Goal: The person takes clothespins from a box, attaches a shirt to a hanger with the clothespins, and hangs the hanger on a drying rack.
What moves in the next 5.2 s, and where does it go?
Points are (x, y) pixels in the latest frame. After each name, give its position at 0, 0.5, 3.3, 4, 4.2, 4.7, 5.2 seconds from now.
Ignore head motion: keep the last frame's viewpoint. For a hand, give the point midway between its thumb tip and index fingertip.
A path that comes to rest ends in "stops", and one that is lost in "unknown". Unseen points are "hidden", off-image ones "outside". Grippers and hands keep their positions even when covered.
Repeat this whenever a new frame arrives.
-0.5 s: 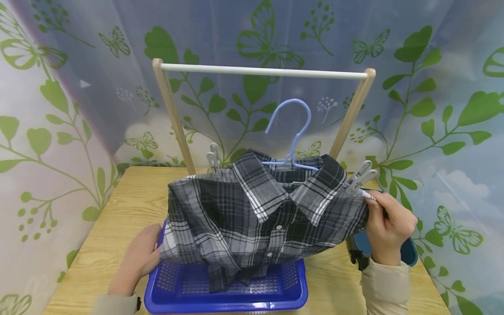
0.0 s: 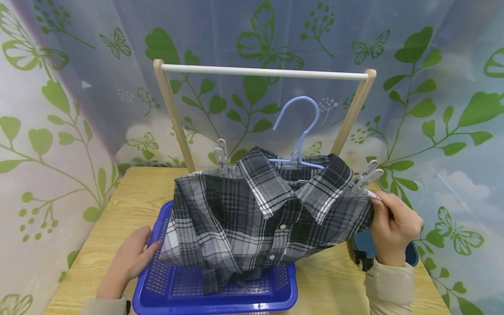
gray plaid shirt: (268, 218) (267, 218) (252, 229) (253, 228) (254, 227) (257, 227) (261, 224)
light blue hanger: (298, 154) (299, 153) (304, 150) (307, 148) (307, 147) (308, 147) (303, 148)
gray clothespin: (221, 155) (223, 154) (230, 151) (234, 149) (235, 149) (239, 147) (231, 150)
blue plastic basket: (217, 268) (202, 260) (95, 273) (68, 291) (52, 304) outside outside
left hand: (161, 238) (147, 239) (23, 261) outside outside outside outside

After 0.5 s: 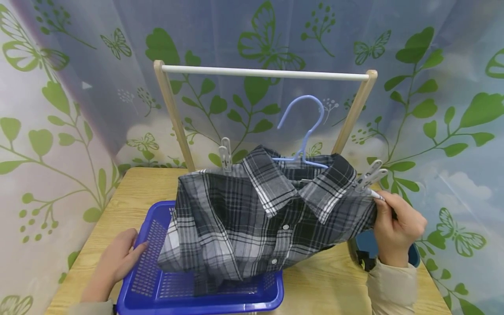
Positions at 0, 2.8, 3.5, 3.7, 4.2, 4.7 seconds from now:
gray plaid shirt: (269, 219) (254, 229) (255, 229) (256, 229) (259, 228) (263, 226)
light blue hanger: (302, 154) (307, 151) (310, 149) (310, 148) (311, 148) (306, 149)
gray clothespin: (226, 154) (233, 152) (237, 149) (237, 150) (242, 148) (234, 150)
blue plastic basket: (203, 262) (95, 273) (68, 291) (51, 303) outside outside
left hand: (148, 239) (24, 259) outside outside outside outside

